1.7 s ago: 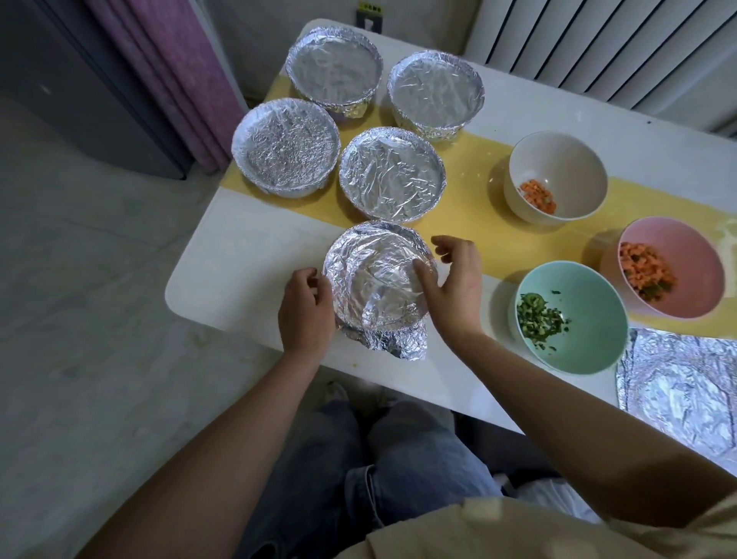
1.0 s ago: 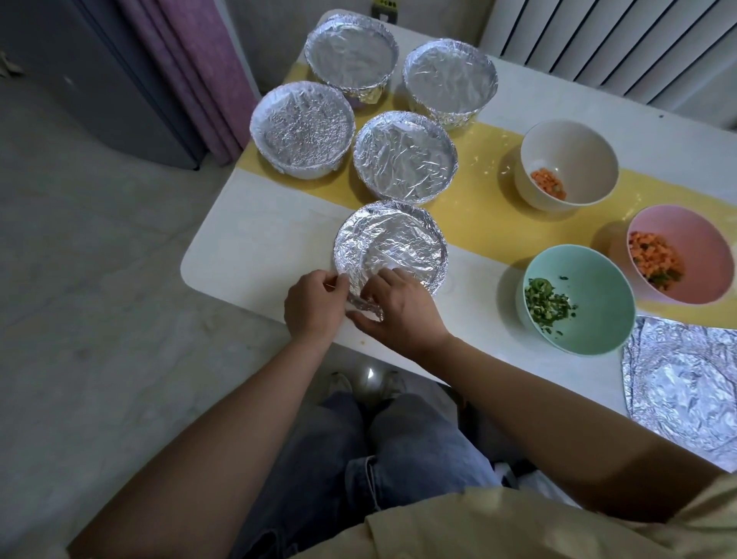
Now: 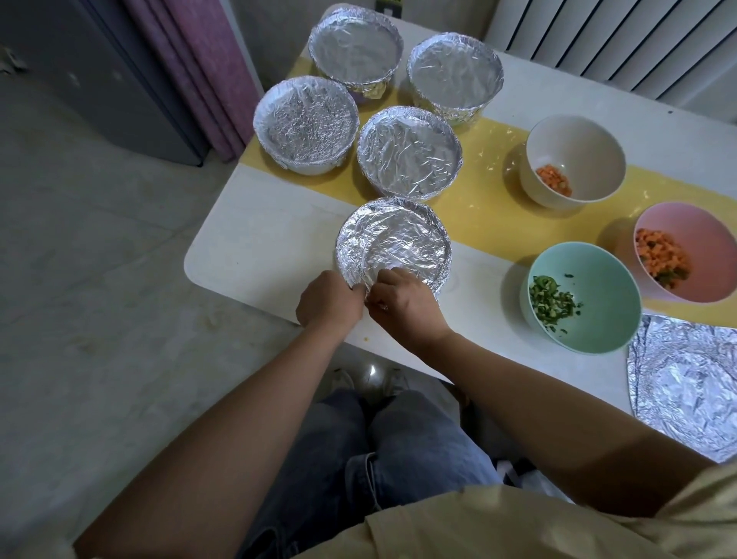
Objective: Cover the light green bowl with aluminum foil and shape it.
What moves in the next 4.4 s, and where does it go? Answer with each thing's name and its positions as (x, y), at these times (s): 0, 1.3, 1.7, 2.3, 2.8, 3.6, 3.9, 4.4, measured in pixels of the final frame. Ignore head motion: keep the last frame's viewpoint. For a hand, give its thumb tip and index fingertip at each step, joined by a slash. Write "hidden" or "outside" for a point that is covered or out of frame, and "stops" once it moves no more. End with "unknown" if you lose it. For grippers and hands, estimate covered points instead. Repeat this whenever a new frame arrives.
left hand: (361, 283)/(354, 301) (354, 277)/(357, 302) (345, 267)/(345, 294) (360, 281)/(366, 306) (355, 275)/(360, 297) (360, 290)/(367, 302) (361, 288)/(370, 293) (350, 282)/(363, 295)
right hand: (377, 297)/(380, 308) (367, 300)/(377, 301) (385, 298)/(393, 305) (375, 295)/(385, 308) (371, 309)/(389, 297) (373, 298)/(386, 302) (388, 305)/(382, 302) (390, 314)/(392, 302)

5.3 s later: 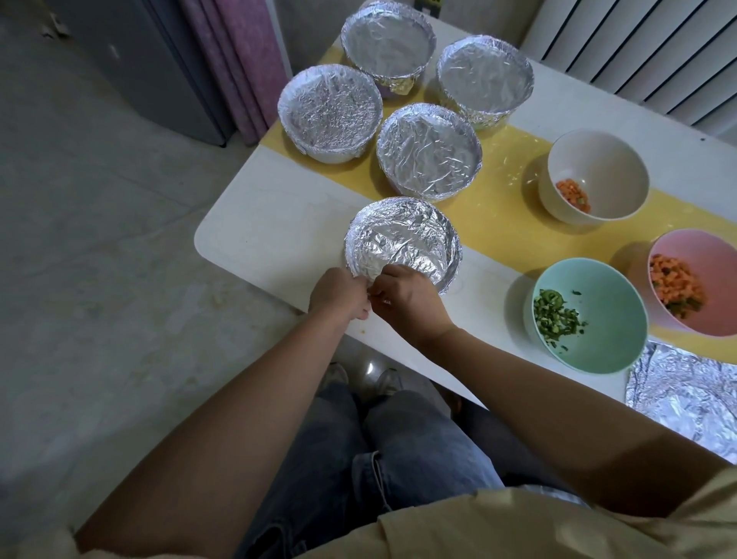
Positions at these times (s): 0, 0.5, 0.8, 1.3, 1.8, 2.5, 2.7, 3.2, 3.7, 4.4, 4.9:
left hand: (362, 283)/(364, 299) (347, 254)/(343, 274) (348, 261)/(346, 278) (358, 252)/(344, 285) (355, 265)/(343, 282) (350, 246)/(339, 278) (362, 272)/(361, 297) (357, 265)/(357, 284) (344, 267)/(351, 278) (360, 287)/(358, 294) (349, 279)/(354, 283)
right hand: (379, 299)/(377, 301) (374, 296)/(369, 294) (377, 296)/(372, 294) (375, 290)/(374, 292) (364, 291)/(365, 287) (386, 289)/(392, 296) (381, 289)/(387, 297) (374, 291)/(380, 299) (383, 303)/(390, 301) (376, 297)/(380, 309) (376, 304)/(383, 294)

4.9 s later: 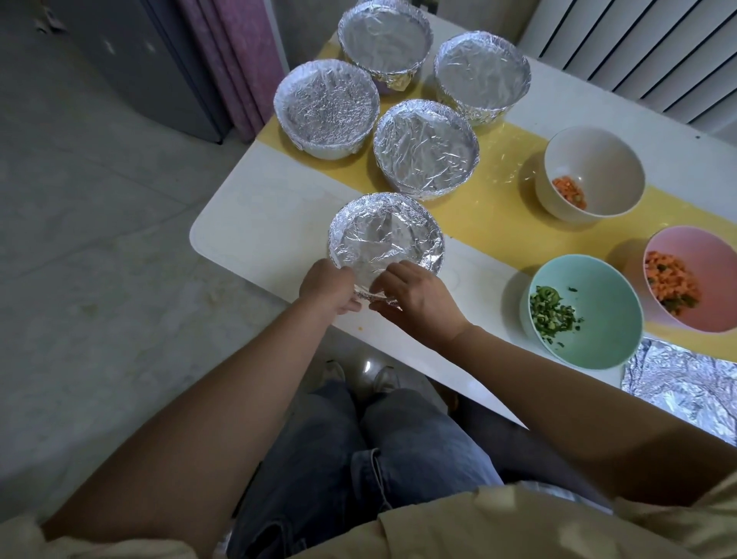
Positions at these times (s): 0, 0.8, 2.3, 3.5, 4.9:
foil-covered bowl: (386, 244) (385, 240) (379, 239) stops
left hand: (345, 276)/(351, 280) (354, 282)/(361, 305) (350, 273)/(359, 300) (359, 274)/(359, 305) (339, 265)/(347, 291)
right hand: (373, 301)/(380, 290) (367, 286)/(373, 297) (382, 285)/(390, 297) (379, 285)/(387, 295) (376, 281)/(381, 293)

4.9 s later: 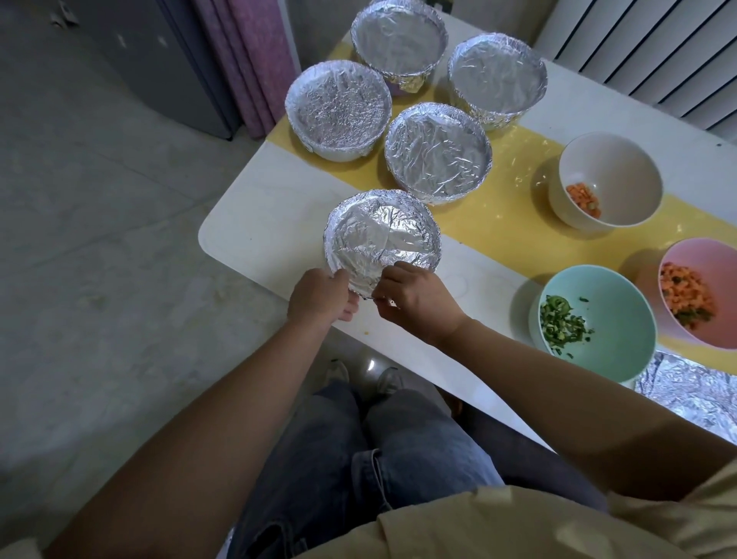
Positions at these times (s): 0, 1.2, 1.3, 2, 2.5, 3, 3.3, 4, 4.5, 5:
left hand: (347, 270)/(354, 296) (357, 276)/(359, 305) (349, 290)/(359, 305) (339, 284)/(346, 297) (346, 290)/(354, 300) (345, 284)/(355, 297) (350, 285)/(355, 309) (341, 279)/(344, 297) (344, 293)/(355, 302) (342, 290)/(348, 298)
right hand: (384, 288)/(388, 300) (381, 289)/(385, 297) (376, 291)/(380, 301) (376, 312)/(381, 297) (381, 296)/(382, 303) (374, 307)/(375, 299) (379, 292)/(379, 303) (375, 310)/(374, 301) (369, 302)/(371, 307) (374, 316)/(375, 303)

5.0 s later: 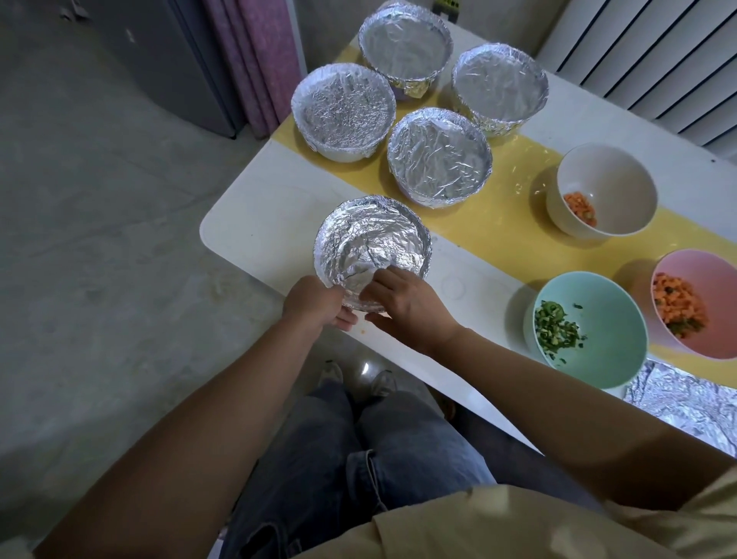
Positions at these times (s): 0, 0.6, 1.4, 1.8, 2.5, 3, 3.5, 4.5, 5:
foil-covered bowl: (372, 249) (375, 249) (370, 255) (372, 261) (372, 272) (371, 270) (330, 240) (311, 215) (305, 214)
left hand: (341, 288)/(346, 296) (346, 291)/(354, 307) (316, 243)/(322, 228) (327, 233)/(333, 227) (330, 221)/(340, 227) (326, 218)/(336, 223) (259, 240)/(265, 249) (270, 192)/(263, 177) (253, 182)/(256, 171)
right hand: (371, 314)/(372, 301) (372, 296)/(375, 304) (422, 232)/(406, 226) (420, 227)/(407, 218) (403, 213)/(390, 206) (406, 209)/(399, 204) (384, 214)/(387, 206) (351, 196)/(348, 181) (344, 191)/(341, 180)

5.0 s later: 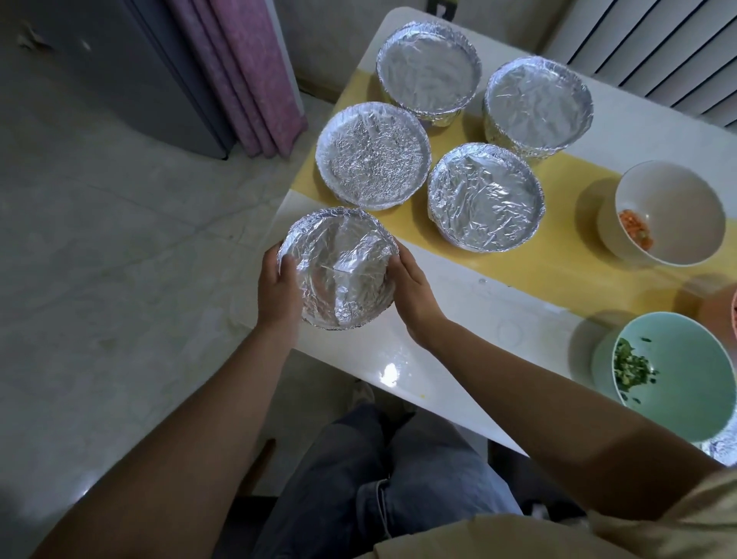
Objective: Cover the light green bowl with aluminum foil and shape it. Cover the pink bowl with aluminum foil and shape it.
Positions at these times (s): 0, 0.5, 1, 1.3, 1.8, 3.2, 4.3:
foil-covered bowl: (339, 269) (313, 259) stops
light green bowl: (669, 375) (669, 375) (662, 373) (627, 365) (600, 355) (600, 355) hidden
aluminum foil sheet: (724, 445) (724, 445) (724, 445) (724, 445) (724, 445) outside (735, 428)
left hand: (288, 256)/(286, 239) (428, 265)/(435, 230) (620, 360)/(600, 338) (580, 362)/(573, 341) outside outside (687, 356)/(643, 366)
right hand: (389, 254)/(380, 237) (504, 277)/(482, 266) (727, 403)/outside (685, 405)/(688, 369) outside outside outside

